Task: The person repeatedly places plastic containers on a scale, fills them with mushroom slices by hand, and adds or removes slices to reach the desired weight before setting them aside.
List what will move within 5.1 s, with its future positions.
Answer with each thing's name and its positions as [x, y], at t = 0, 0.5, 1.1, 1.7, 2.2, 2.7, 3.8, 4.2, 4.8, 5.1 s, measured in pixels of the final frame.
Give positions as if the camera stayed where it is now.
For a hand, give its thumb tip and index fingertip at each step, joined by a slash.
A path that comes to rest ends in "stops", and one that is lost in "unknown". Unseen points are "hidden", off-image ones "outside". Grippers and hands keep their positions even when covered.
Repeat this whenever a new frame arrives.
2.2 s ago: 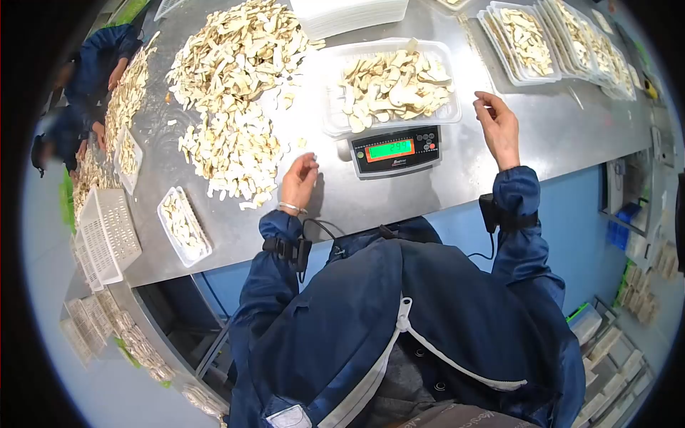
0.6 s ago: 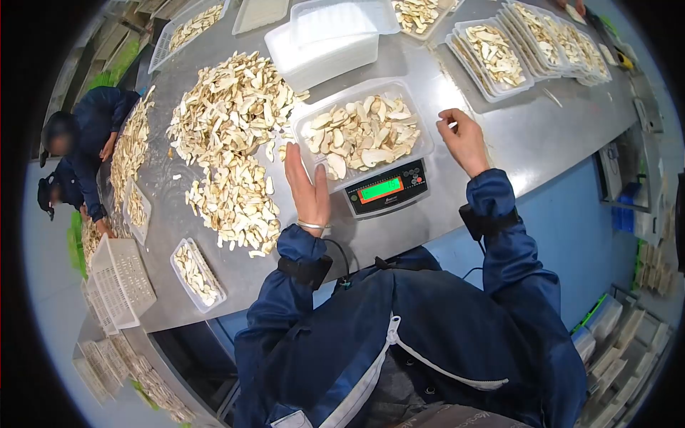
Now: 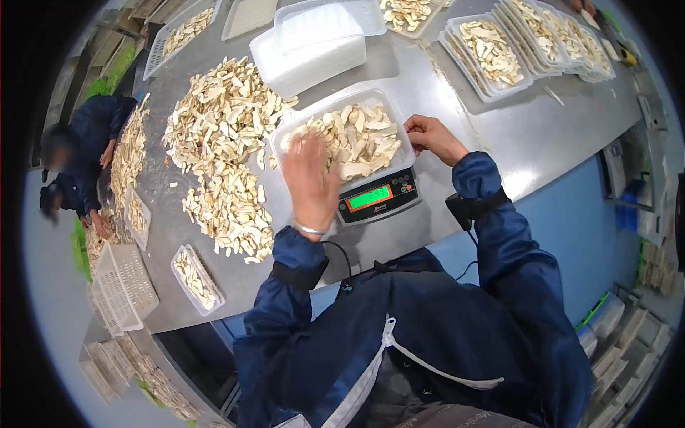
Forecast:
clear plastic tray of mushroom slices: [342, 139] [357, 144] [495, 49] stops
clear plastic tray: [330, 21] [330, 21] [330, 21] [330, 21] [325, 21] [347, 88] [346, 129] [346, 129] [362, 166] [365, 178]
clear plastic tray: hidden hidden hidden hidden [274, 29] [274, 29] [296, 36] [292, 32] [329, 108] [336, 127]
left hand: [336, 165]/[322, 135] [382, 158]/[385, 136] [377, 176]/[383, 158] [383, 175]/[387, 160] [323, 205]/[324, 188] [325, 172]/[308, 154] [333, 184]/[319, 163] [334, 184]/[314, 162] [335, 189]/[323, 176] [332, 194]/[322, 184]
right hand: [405, 137]/[403, 136] [414, 148]/[416, 147] [517, 94]/[518, 95] [524, 106]/[527, 102] [371, 39]/[357, 27] [362, 145]/[340, 125] [331, 49]/[327, 47] [322, 31]/[317, 30] [384, 123]/[375, 117] [390, 156]/[373, 139]

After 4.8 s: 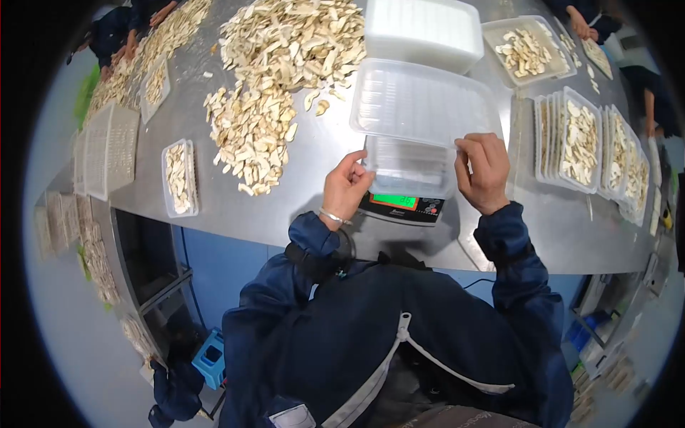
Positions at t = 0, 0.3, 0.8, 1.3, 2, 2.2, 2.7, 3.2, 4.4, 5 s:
clear plastic tray: [409, 169] [404, 182] [409, 170] [409, 170] [409, 170] [409, 170] [409, 170] [409, 170] [409, 170] [438, 152]
clear plastic tray: [425, 105] [413, 122] [414, 120] [414, 120] [414, 120] [414, 120] [414, 120] [414, 120] [452, 25] [450, 19]
clear plastic tray lined with mushroom slices: [180, 178] [180, 178] [180, 178] [181, 177] [176, 179] [179, 177] [194, 129] [417, 90] [416, 119] [377, 113]
left hand: [373, 175]/[367, 156] [367, 179]/[363, 163] [229, 196]/[234, 196] [183, 210]/[194, 212] [184, 209]/[187, 214] [180, 205]/[183, 206] [174, 189]/[173, 185] [334, 109]/[331, 95] [354, 130]/[355, 120] [306, 132]/[311, 119]
right hand: [463, 153]/[462, 144] [446, 182]/[443, 159] [437, 206]/[453, 182] [441, 202]/[456, 183] [482, 205]/[489, 196] [483, 208]/[490, 195] [500, 180]/[501, 163] [499, 124]/[499, 118] [504, 49]/[499, 53] [476, 150]/[478, 141]

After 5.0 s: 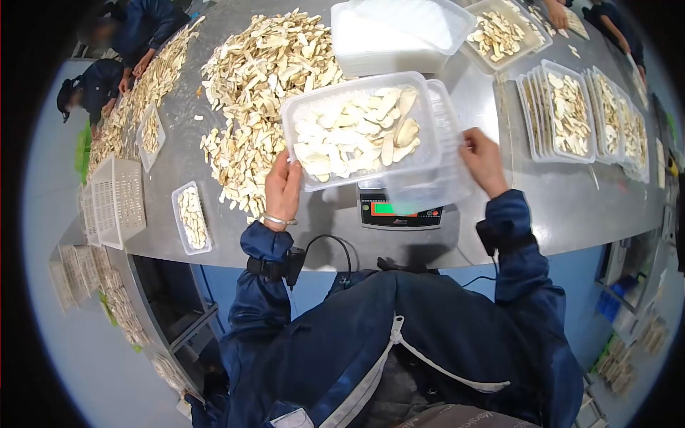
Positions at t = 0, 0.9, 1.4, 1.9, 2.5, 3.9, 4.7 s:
clear plastic tray: [428, 155] [392, 147] [412, 152] stops
clear plastic tray lined with mushroom slices: [360, 131] [346, 151] stops
large handful of mushroom slices: hidden [247, 170] [256, 176] [262, 120] [262, 118] [368, 109] [425, 151]
left hand: [296, 162]/[299, 148] [222, 165]/[204, 138] [244, 201]/[212, 171] [236, 145]/[207, 116] [248, 141]/[239, 102] [346, 160]/[333, 84] [357, 139]/[362, 121]
right hand: [464, 145]/[464, 136] [411, 102]/[393, 77] [274, 198]/[298, 175] [290, 125]/[310, 95] [265, 130]/[267, 99] [377, 147]/[364, 94] [513, 209]/[503, 188]

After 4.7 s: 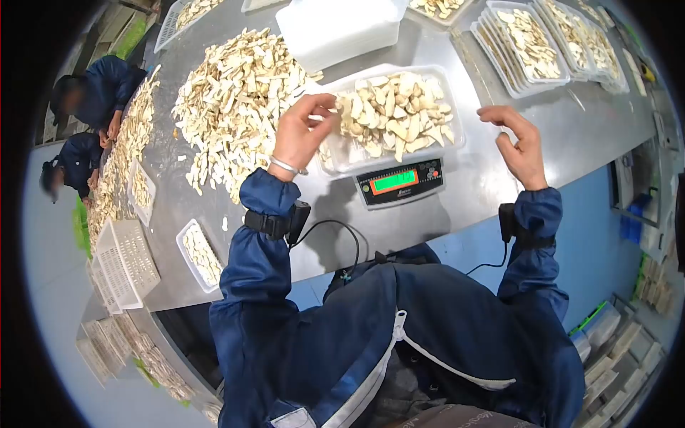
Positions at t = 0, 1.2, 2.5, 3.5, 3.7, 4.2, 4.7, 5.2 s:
small bunch of mushroom slices: hidden hidden hidden hidden [393, 110] [376, 105] [324, 112] hidden
left hand: [334, 119]/[334, 101] [367, 124]/[371, 104] [221, 153]/[207, 142] [387, 134]/[404, 100] [388, 128]/[406, 100] [382, 119]/[386, 96] [335, 121]/[331, 99] [233, 170]/[216, 156]

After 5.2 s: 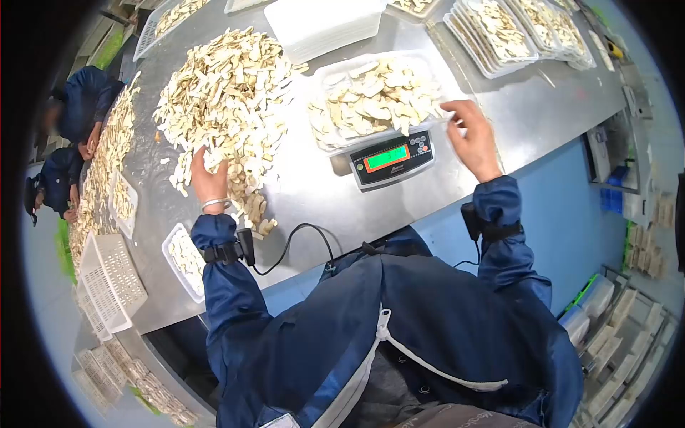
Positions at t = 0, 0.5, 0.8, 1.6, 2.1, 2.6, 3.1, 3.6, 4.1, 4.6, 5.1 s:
clear plastic tray: [377, 98] [377, 98] [377, 98] [377, 98] [377, 98] [377, 98] [370, 98] [363, 100] [359, 102] [369, 106] [483, 23]
clear plastic tray lined with mushroom slices: [374, 108] [374, 108] [374, 108] [374, 108] [374, 108] [374, 108] [368, 107] [361, 107] [359, 110] [365, 115] [471, 30]
large handful of mushroom slices: [380, 96] [380, 96] [380, 96] [380, 96] [380, 96] [380, 96] [383, 93] [371, 95] [363, 97] [373, 103] [487, 22]
small bunch of mushroom slices: hidden [391, 107] [393, 104] [390, 77] [381, 101] [273, 131] hidden hidden hidden hidden hidden
left hand: [223, 161]/[205, 147] [378, 118]/[385, 104] [374, 117]/[382, 103] [355, 74]/[380, 71] [347, 80]/[377, 72] [236, 127]/[266, 107] [310, 109]/[293, 100] [273, 126]/[286, 112] [294, 121]/[288, 110] [309, 124]/[302, 107] [382, 49]/[378, 48]
right hand: [451, 124]/[446, 108] [414, 129]/[401, 103] [412, 106]/[404, 96] [398, 58]/[383, 51] [383, 86]/[370, 86] [453, 59]/[448, 51] [439, 89]/[438, 84] [433, 86]/[432, 81] [424, 91]/[423, 86] [436, 100]/[432, 99] [531, 68]/[531, 68]

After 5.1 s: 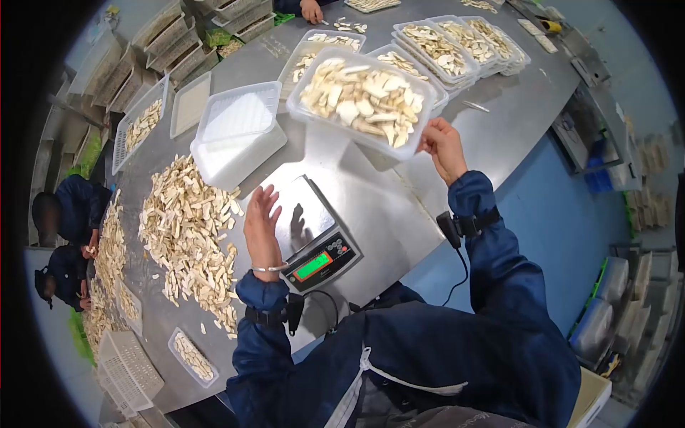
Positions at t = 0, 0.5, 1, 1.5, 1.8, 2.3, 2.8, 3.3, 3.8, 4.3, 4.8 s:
clear plastic tray: [362, 101] [401, 71] [395, 72] stops
clear plastic tray: [239, 112] [239, 112] [239, 112] [244, 114] [256, 176] [271, 224] [263, 232] [264, 232] [269, 231] [260, 239] [261, 235]
clear plastic tray lined with mushroom slices: [362, 107] [401, 78] hidden hidden hidden hidden hidden hidden hidden hidden hidden
large handful of mushroom slices: [362, 100] [401, 71] [395, 72] stops
left hand: [251, 201]/[260, 187] [271, 212]/[277, 200] [253, 222]/[263, 210] [214, 288]/[228, 274] [220, 273]/[200, 262] [301, 281]/[298, 268] [296, 284]/[293, 273] [298, 283]/[294, 272] [298, 284]/[293, 274] stops
right hand: [422, 128]/[424, 128] [435, 101]/[434, 101] [359, 133]/[351, 122] [278, 111]/[290, 111] [271, 127]/[270, 124] [244, 146]/[241, 146] [241, 150]/[239, 149] [235, 141]/[233, 140] [220, 122]/[220, 117] [241, 149]/[241, 148] [236, 154]/[233, 155]

